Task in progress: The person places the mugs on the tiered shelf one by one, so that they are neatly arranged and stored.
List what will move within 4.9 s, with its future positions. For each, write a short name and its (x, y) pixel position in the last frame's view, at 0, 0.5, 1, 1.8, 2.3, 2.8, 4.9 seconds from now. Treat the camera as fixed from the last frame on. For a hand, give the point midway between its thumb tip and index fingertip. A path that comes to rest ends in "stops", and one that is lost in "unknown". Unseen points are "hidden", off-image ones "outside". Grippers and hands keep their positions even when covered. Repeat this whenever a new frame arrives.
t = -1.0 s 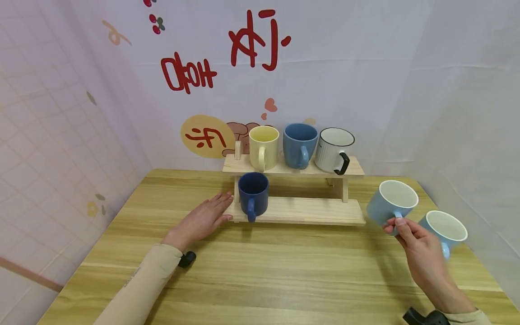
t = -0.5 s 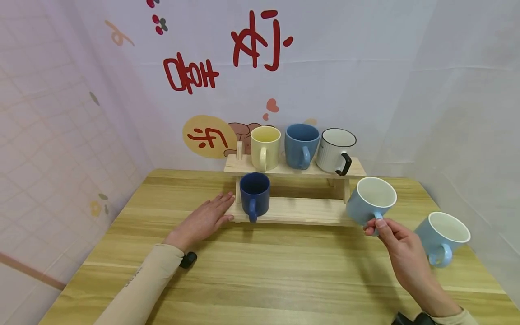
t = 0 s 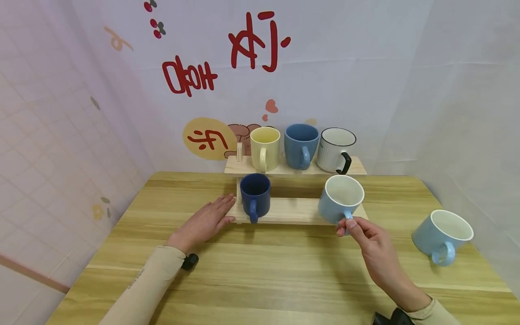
small light blue mug with white interior: (341, 200) (310, 200) (293, 198) (288, 196) stops
right hand: (345, 226) (313, 223) (293, 218) (284, 213) (287, 215) (320, 224) (464, 259)

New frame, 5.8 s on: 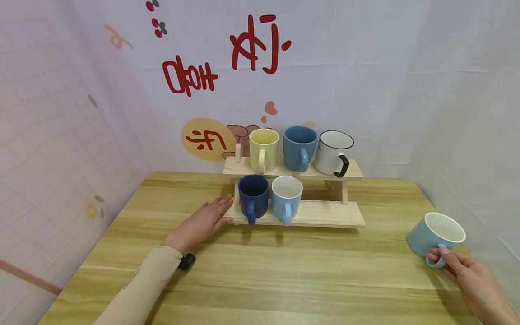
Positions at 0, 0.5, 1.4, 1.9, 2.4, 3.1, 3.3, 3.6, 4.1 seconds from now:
large light blue mug with white interior: (436, 237) (433, 229) (425, 212) (401, 204) (377, 203) (349, 201) (342, 200) (334, 200) (324, 201)

